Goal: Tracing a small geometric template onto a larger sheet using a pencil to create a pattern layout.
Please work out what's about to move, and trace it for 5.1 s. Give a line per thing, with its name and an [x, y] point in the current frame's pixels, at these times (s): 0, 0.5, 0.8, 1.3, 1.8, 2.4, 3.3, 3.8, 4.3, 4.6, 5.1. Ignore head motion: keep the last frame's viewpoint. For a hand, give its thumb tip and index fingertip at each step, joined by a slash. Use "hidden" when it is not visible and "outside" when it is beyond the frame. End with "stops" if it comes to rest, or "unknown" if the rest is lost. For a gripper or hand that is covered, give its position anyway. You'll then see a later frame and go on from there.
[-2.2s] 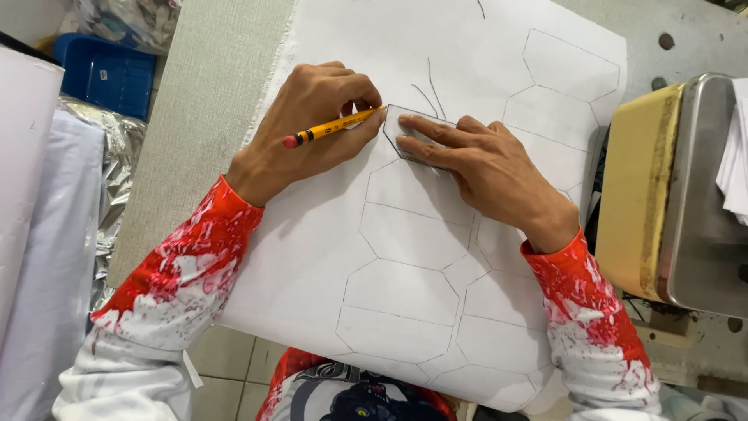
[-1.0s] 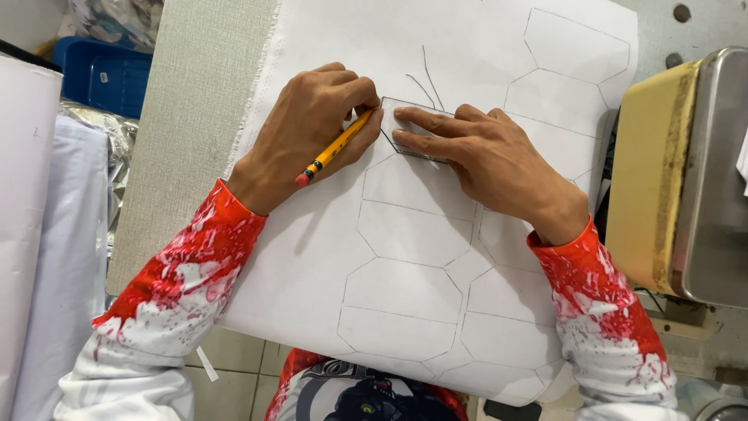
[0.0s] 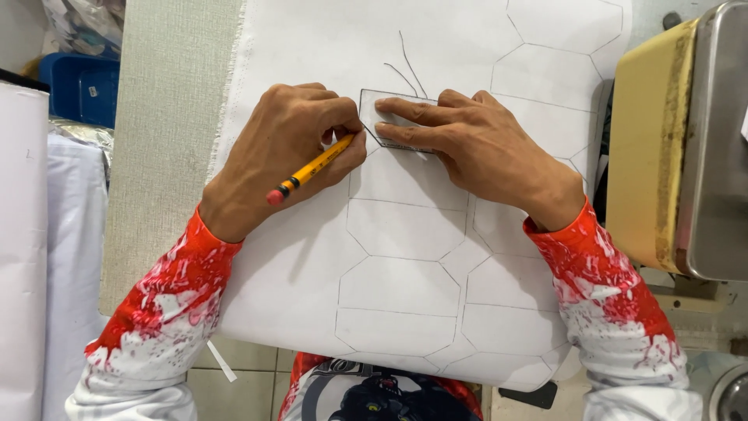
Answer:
yellow pencil: [316, 166] [294, 150] [302, 152] [295, 142] [298, 137] [297, 140] [263, 114] [268, 101] [303, 135] [307, 172] [359, 39]
small black-edged geometric template: [409, 122] [410, 122] [410, 122] [410, 122] [410, 123] [408, 122] [408, 122] [482, 98] [418, 202] [456, 148] [497, 77]
left hand: [340, 136]/[335, 148] [363, 136]/[356, 145] [372, 144]/[362, 152] [367, 139]/[359, 148] [371, 138]/[363, 147] [367, 141]/[358, 153] [348, 109]/[334, 121] [329, 63]/[337, 30] [370, 148]/[356, 76] [372, 188]/[367, 121] [395, 44]/outside
right hand: [436, 135]/[378, 131] [439, 133]/[380, 130] [434, 135]/[378, 130] [438, 135]/[379, 131] [438, 136]/[377, 131] [435, 134]/[376, 130] [426, 135]/[377, 131] [444, 87]/[488, 73] [417, 222]/[436, 172] [454, 166]/[492, 131] [506, 100]/[528, 72]

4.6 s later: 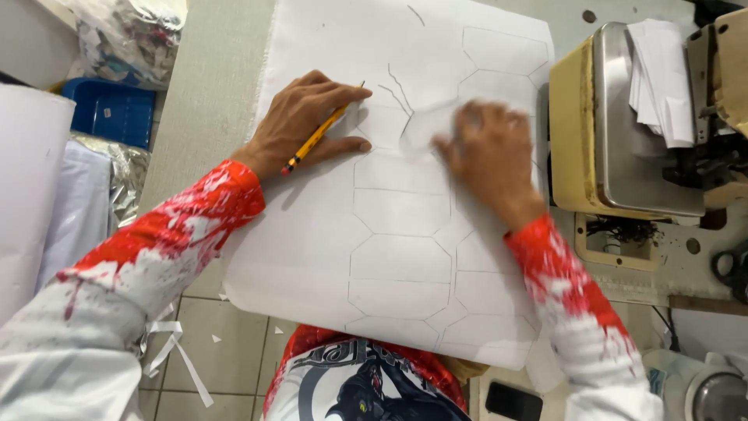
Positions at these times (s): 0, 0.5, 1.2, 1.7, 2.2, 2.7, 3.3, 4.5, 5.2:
yellow pencil: [320, 131] [361, 50] [393, 92] [400, 121] [379, 58] [399, 71] hidden [343, 86] [350, 137]
small black-edged geometric template: [435, 127] [464, 77] [452, 97] [462, 119] [464, 120] [442, 89] [439, 91] [400, 123] [395, 126]
loose dark thread: [397, 95] [397, 95] [397, 95] [397, 95] [397, 95] [384, 123] hidden hidden hidden
left hand: [370, 146]/[368, 94] [388, 55]/outside [392, 92]/[403, 49] [380, 90]/[403, 74] [371, 37]/[354, 13] [372, 71]/[371, 73] [224, 32]/[230, 7] [355, 75]/[317, 60] [362, 120]/[370, 107]
right hand: [433, 140]/[461, 115] [471, 94]/[486, 75] [456, 130]/[474, 98] [468, 148]/[482, 112] [465, 144]/[484, 117] [451, 103]/[462, 78] [448, 104]/[460, 78] [401, 134]/[415, 104] [426, 139]/[424, 118]

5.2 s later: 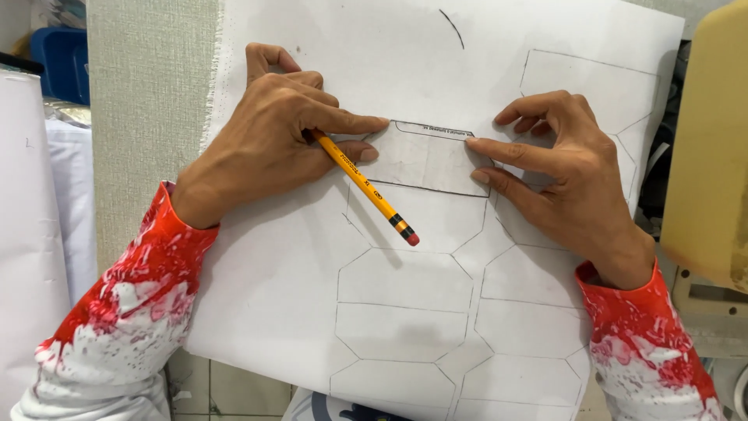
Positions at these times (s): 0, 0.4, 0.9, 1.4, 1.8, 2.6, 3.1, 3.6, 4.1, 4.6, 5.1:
left hand: [376, 153]/[387, 128] [372, 152]/[385, 131] [373, 151]/[388, 134] [372, 148]/[383, 130] [371, 148]/[386, 132] [370, 149]/[383, 133] [372, 147]/[382, 134] [367, 146]/[385, 136] [366, 149]/[382, 135] [369, 149]/[382, 139] [366, 150]/[381, 144]

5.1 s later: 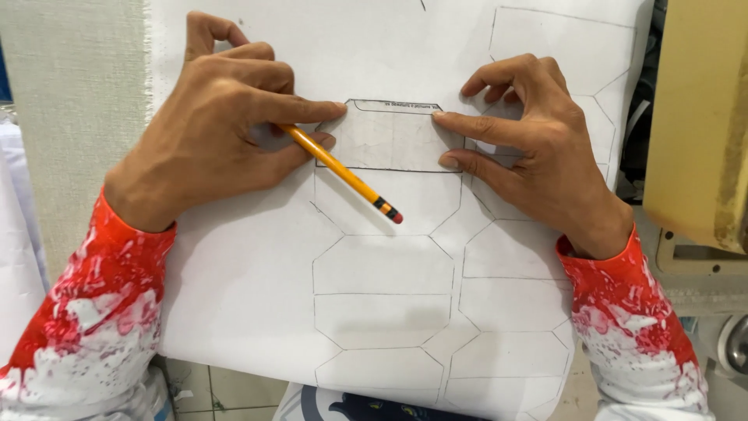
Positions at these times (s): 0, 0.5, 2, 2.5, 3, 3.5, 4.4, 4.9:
yellow pencil: [331, 163] [387, 142] [427, 95] [487, 74] [498, 72] [498, 76] [487, 85] [481, 88]
left hand: [329, 130]/[345, 122] [386, 149]/[402, 115] [412, 187]/[423, 159] [371, 166]/[416, 149] [334, 145]/[342, 119] [333, 159]/[338, 128] [328, 158]/[338, 125] [328, 155]/[334, 125]
right hand: [438, 154]/[437, 119] [442, 156]/[438, 121] [455, 164]/[423, 130] [527, 102]/[473, 110] [461, 157]/[465, 106] [459, 154]/[466, 113] [452, 160]/[459, 120] [454, 160]/[458, 123]

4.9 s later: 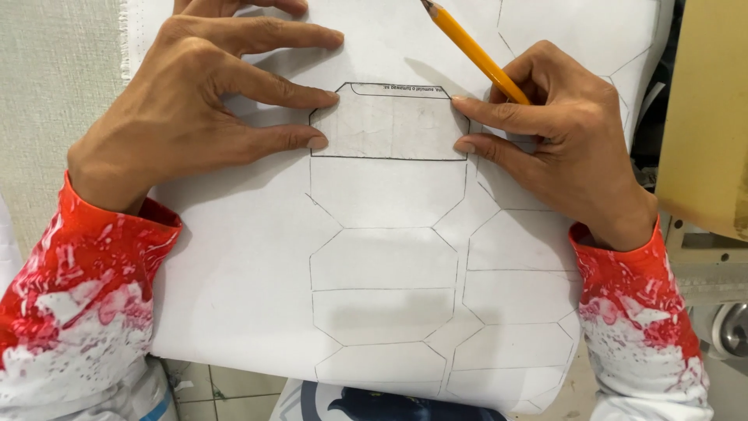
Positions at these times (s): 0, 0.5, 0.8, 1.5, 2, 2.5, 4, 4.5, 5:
yellow pencil: [485, 63] [480, 62] [480, 57] [478, 69] [478, 70] [475, 74] [467, 76] [462, 77] [459, 89]
left hand: [323, 136]/[329, 105] [323, 134]/[329, 102] [324, 133]/[332, 100] [326, 134]/[332, 102] [325, 132]/[334, 100] [324, 138]/[338, 103] [330, 129]/[337, 99] [330, 129]/[335, 97] [386, 157]/[409, 134]
right hand: [455, 142]/[460, 101] [456, 143]/[460, 102] [456, 141]/[461, 97] [460, 132]/[458, 106] [461, 132]/[456, 108] [457, 135]/[453, 110] [454, 133]/[449, 110] stops

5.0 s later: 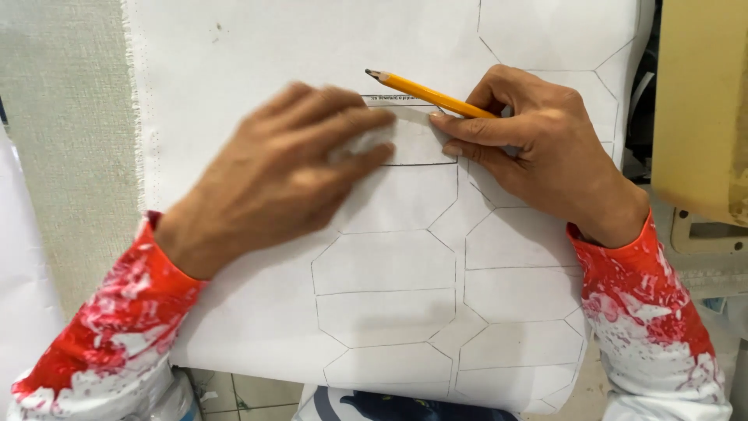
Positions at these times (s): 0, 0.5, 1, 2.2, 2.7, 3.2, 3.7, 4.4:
yellow pencil: [442, 101] [446, 92] [643, 247] [531, 253] [529, 240] [520, 259] [528, 234] [540, 164]
small black-edged geometric template: [388, 131] [383, 135] [375, 146] stops
left hand: [375, 171]/[394, 148] [421, 230]/[412, 160] [414, 244]/[398, 172] [414, 239]/[404, 172] stops
right hand: [442, 142]/[431, 124] [444, 148]/[432, 114] [564, 235]/[625, 223] [504, 215]/[482, 182] [502, 203]/[479, 167] [498, 224]/[478, 190] [501, 198]/[481, 165] [493, 146]/[479, 126]

